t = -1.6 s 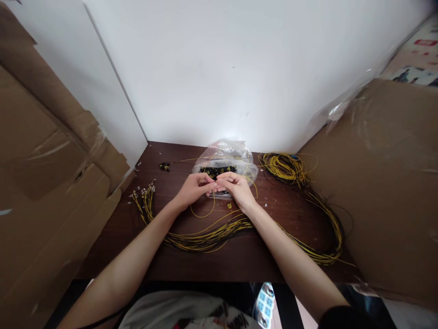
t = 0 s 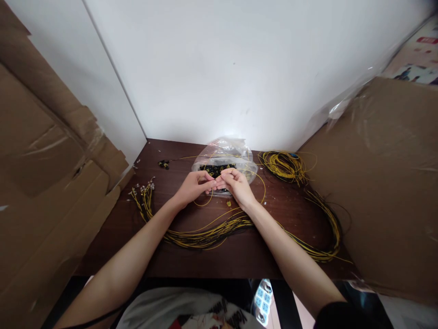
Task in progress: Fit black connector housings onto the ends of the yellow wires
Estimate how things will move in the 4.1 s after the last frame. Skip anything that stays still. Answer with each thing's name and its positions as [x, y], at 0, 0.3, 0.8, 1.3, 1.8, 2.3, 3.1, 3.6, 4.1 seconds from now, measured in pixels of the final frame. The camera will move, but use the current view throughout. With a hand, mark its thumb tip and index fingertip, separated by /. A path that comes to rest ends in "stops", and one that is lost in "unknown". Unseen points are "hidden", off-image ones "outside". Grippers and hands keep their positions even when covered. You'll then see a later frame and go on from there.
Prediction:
single yellow wire: [220, 177] [219, 177] [220, 176] [222, 176] [249, 172] [251, 171] [252, 171] stops

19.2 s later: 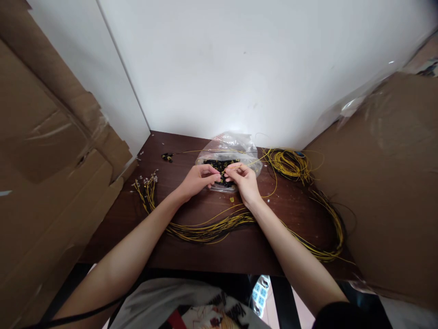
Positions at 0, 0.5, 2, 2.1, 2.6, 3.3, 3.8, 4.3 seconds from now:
single yellow wire: [262, 158] [262, 160] [263, 161] [263, 161] [264, 163] [263, 168] stops
right hand: [226, 170]/[228, 168] [222, 171]/[223, 172] [225, 169]/[223, 171] [225, 169]/[224, 171] [233, 165]/[232, 168] [226, 168]/[225, 174] [231, 165]/[230, 171] [224, 169]/[225, 176]

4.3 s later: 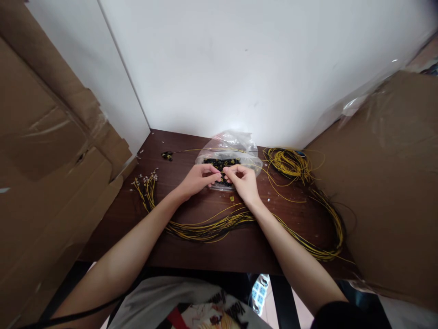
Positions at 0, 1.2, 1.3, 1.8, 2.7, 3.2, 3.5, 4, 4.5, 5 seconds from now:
black connector housing: hidden hidden hidden hidden hidden [218, 176] [218, 170] [219, 167] [220, 169] [221, 171]
left hand: [223, 176]/[221, 178] [223, 175]/[220, 178] [222, 174]/[220, 177] [219, 168]/[220, 169] [218, 168]/[219, 171] [219, 168]/[220, 172] [218, 167]/[219, 168] [219, 170]/[219, 166] [221, 172]/[221, 170] [221, 173]/[221, 171]
right hand: [224, 168]/[225, 175] [238, 160]/[236, 167] [237, 161]/[235, 171] [223, 175]/[223, 175] [219, 183]/[217, 179] [222, 179]/[219, 178] [223, 174]/[219, 171] [223, 172]/[220, 169] [224, 173]/[222, 174] [224, 175]/[222, 175]

